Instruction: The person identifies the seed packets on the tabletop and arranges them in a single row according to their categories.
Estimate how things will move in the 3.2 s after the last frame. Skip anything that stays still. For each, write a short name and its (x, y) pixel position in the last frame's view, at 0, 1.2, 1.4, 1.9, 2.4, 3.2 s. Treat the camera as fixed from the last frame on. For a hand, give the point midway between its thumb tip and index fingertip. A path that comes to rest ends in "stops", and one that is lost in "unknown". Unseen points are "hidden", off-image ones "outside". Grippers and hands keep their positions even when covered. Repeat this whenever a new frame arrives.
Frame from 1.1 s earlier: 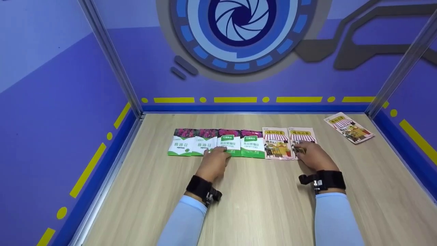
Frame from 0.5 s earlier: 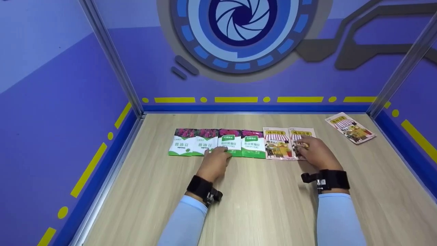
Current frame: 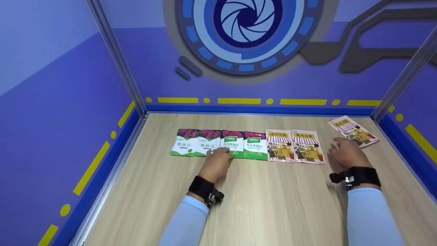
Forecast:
pink seed packet with market stall picture: (354, 131) (344, 144) (344, 144) (342, 146) (337, 147) hidden
right hand: (332, 147) (349, 163) (345, 161) (337, 158) (333, 158) unknown

